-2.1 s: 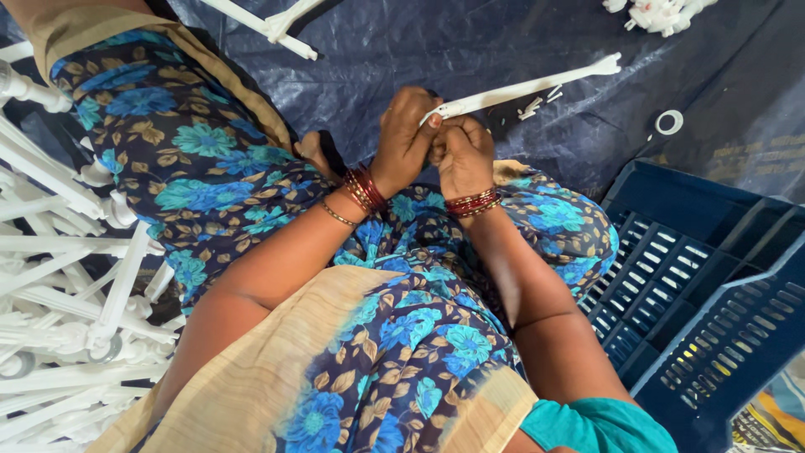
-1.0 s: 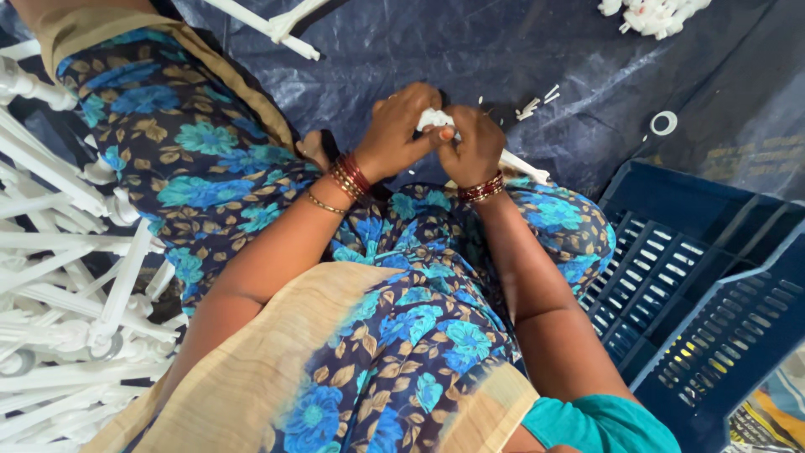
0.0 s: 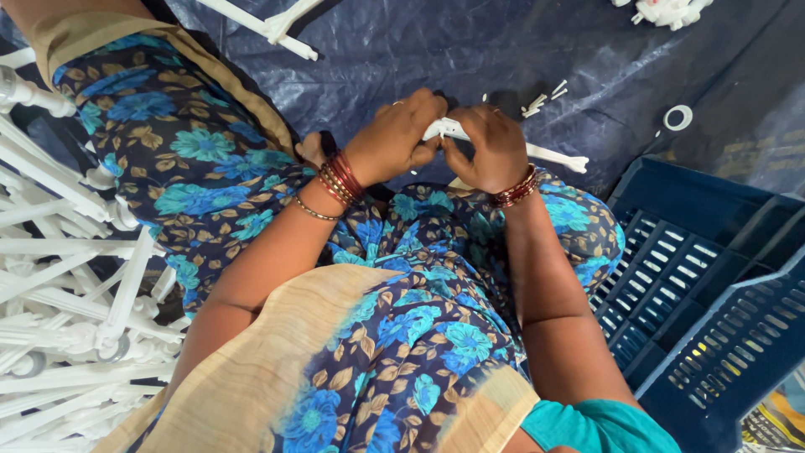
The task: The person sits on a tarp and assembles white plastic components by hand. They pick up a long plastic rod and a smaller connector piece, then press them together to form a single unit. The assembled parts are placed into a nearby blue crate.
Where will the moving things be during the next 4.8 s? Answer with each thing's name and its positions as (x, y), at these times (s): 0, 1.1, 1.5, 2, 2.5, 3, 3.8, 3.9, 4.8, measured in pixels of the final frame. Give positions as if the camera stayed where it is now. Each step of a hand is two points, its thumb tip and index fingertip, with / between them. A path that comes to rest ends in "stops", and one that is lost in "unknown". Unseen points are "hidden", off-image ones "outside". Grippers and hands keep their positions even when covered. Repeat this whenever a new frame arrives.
long white plastic rod: (249, 20) (249, 20) outside outside outside outside (573, 89) (536, 117) (501, 110)
small white plastic connector: hidden hidden hidden hidden hidden hidden (544, 84) (439, 131) (408, 125)
left hand: (437, 142)/(442, 110) (414, 84)/(409, 70) (463, 146)/(468, 117) (451, 152)/(451, 127) (445, 150)/(435, 141) (449, 141)/(441, 129) (441, 101)/(452, 111) (428, 92)/(443, 103) (406, 85)/(412, 88)
right hand: (447, 141)/(451, 119) (314, 94)/(296, 25) (239, 10)/outside outside (479, 10)/outside outside (550, 108)/(555, 51) (518, 133)/(523, 78) (479, 108)/(482, 89)

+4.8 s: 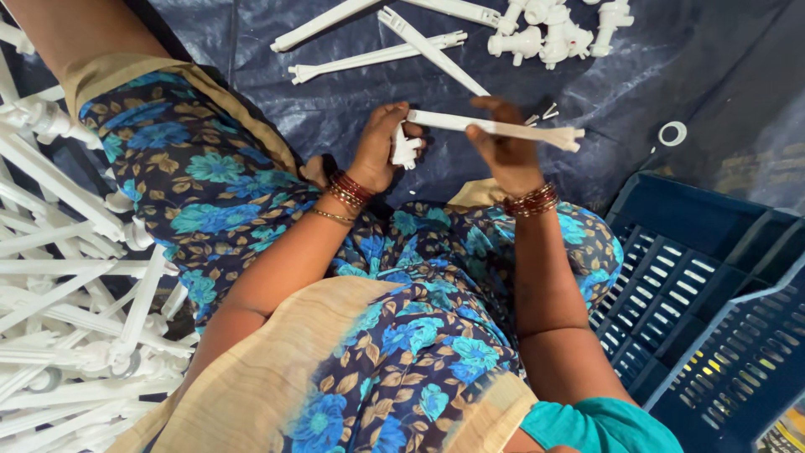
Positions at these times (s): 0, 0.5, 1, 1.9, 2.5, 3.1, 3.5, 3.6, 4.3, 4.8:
long white plastic rod: (493, 128) (482, 115) (468, 128) (477, 115) (496, 144) (502, 141) (513, 135) (521, 134) (501, 61) (501, 74)
small white plastic connector: (405, 146) (398, 106) (436, 131) (418, 123) (421, 128) (426, 130) (427, 132) (427, 130) (401, 113) (403, 117)
left hand: (401, 109)/(408, 111) (392, 96)/(385, 72) (442, 138)/(443, 122) (435, 130)/(434, 115) (441, 139)/(444, 114) (440, 137)/(438, 120) (442, 141)/(437, 122) (438, 132)/(436, 120) (396, 97)/(399, 97) (398, 100)/(402, 104)
right hand: (470, 128)/(473, 109) (476, 125)/(480, 106) (450, 122)/(454, 120) (471, 128)/(474, 98) (455, 139)/(453, 117) (455, 139)/(453, 117) (454, 137)/(450, 119) (451, 138)/(447, 117) (534, 104)/(543, 109) (543, 102)/(548, 104)

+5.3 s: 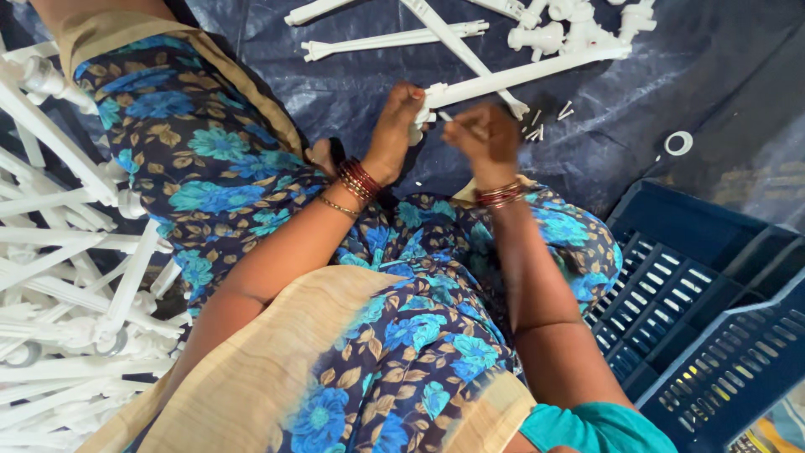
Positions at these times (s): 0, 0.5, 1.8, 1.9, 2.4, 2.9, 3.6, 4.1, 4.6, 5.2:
long white plastic rod: (528, 73) (538, 79) (506, 153) (503, 159) (499, 161) (429, 81) hidden hidden hidden hidden
small white plastic connector: (421, 113) (426, 120) (432, 114) (432, 113) (371, 73) (289, 18) hidden hidden hidden hidden
long white plastic rod: (463, 52) (463, 52) (463, 52) (463, 52) (463, 52) (463, 52) (463, 52) (459, 38) (527, 124) (523, 143)
small white plastic connector: (536, 39) (536, 39) (536, 39) (536, 39) (536, 39) (536, 39) (520, 41) (433, 111) (434, 117) (444, 120)
left hand: (419, 99)/(423, 98) (424, 106)/(428, 107) (444, 110)/(441, 107) (445, 109)/(440, 107) (443, 113)/(439, 110) (369, 62)/(365, 48) (405, 63)/(421, 66) (442, 91)/(434, 75) (455, 114)/(453, 82) (459, 130)/(460, 105)
right hand: (454, 123)/(462, 116) (436, 122)/(443, 119) (431, 138)/(450, 105) (432, 141)/(448, 112) (442, 130)/(450, 121) (503, 145)/(516, 115) (539, 47)/(536, 25) (464, 66)/(473, 27) (515, 135)/(525, 111) (477, 134)/(481, 105)

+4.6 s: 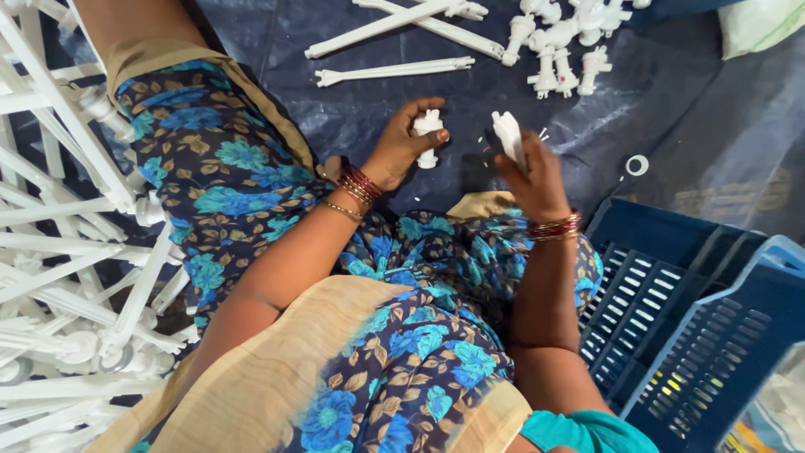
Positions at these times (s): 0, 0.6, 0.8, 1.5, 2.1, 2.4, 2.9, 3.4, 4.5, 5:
long white plastic rod: (512, 141) (509, 158) (513, 159) (508, 162) (514, 161) (519, 159) (527, 151) (487, 82) (498, 97) (508, 110)
small white plastic connector: (428, 137) (439, 137) (437, 138) (440, 137) (440, 137) (443, 139) (444, 140) (408, 119) (412, 134) (427, 132)
left hand: (447, 133)/(444, 106) (451, 147)/(452, 126) (454, 149)/(456, 125) (455, 145)/(456, 127) (453, 144)/(450, 128) (450, 144)/(448, 130) (446, 141)/(448, 130) (398, 102)/(405, 105) (400, 110)/(414, 114) (408, 115)/(425, 129)
right hand: (501, 152)/(509, 130) (468, 150)/(471, 125) (468, 146)/(472, 132) (464, 147)/(468, 130) (464, 145)/(467, 131) (464, 147)/(465, 133) (459, 147)/(458, 132) (529, 133)/(534, 136) (525, 121)/(524, 117) (433, 136)/(440, 136)

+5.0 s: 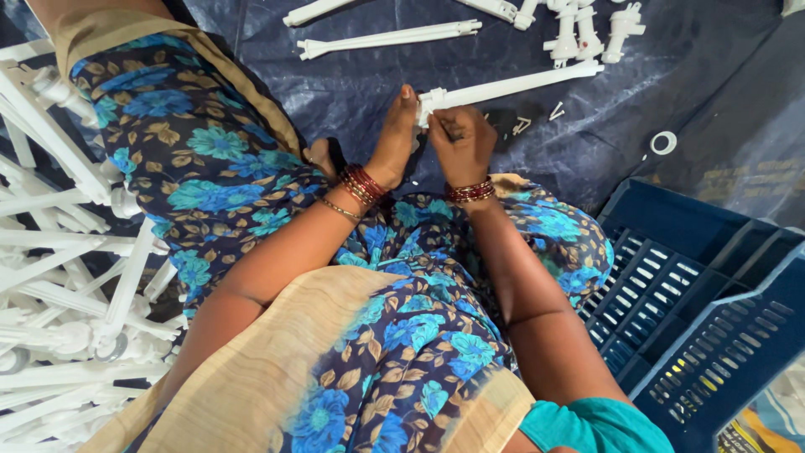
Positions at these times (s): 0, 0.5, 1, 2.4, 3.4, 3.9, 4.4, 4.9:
long white plastic rod: (513, 84) (502, 83) (520, 95) (521, 111) hidden hidden hidden hidden
small white plastic connector: (424, 109) (431, 110) (430, 95) (438, 62) hidden hidden hidden hidden
long white plastic rod: (390, 38) (390, 38) (390, 38) (390, 38) (390, 38) (401, 31) (624, 65) (509, 143)
small white plastic connector: (527, 13) (527, 13) (527, 13) (527, 13) outside (370, 71) (404, 91) (415, 104)
left hand: (403, 91)/(423, 105) (432, 121)/(434, 96) (439, 99)/(435, 90) (407, 64)/(393, 41) (361, 44)/(377, 57) (367, 36)/(363, 31) (408, 68)/(403, 56) (431, 107)/(428, 94)
right hand: (431, 114)/(438, 114) (443, 117)/(442, 121) (443, 120)/(461, 101) (545, 142)/(562, 143) (497, 17)/outside (448, 47)/(458, 24) (643, 162)/(660, 126) (477, 123)/(482, 102)

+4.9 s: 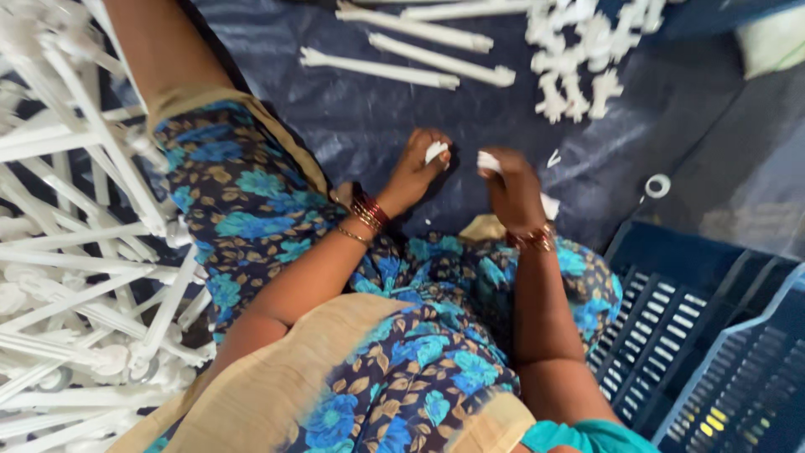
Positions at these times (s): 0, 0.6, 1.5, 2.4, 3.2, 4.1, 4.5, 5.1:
long white plastic rod: (518, 184) (500, 193) (496, 192) (503, 177) (514, 174) (476, 101) (507, 105) (516, 118)
small white plastic connector: (435, 152) (445, 156) (441, 158) (444, 162) (444, 167) (418, 155) (430, 166) (435, 160)
left hand: (448, 154)/(446, 144) (454, 159)/(455, 147) (456, 163)/(452, 151) (461, 169)/(455, 153) (456, 173)/(453, 160) (412, 135)/(416, 140) (426, 142)/(431, 147) (439, 155)/(439, 155)
right hand: (488, 167)/(492, 149) (467, 165)/(470, 148) (465, 167)/(469, 152) (467, 168)/(467, 155) (468, 167)/(464, 158) (527, 160)/(528, 162) (455, 160)/(460, 154) (449, 168)/(449, 171)

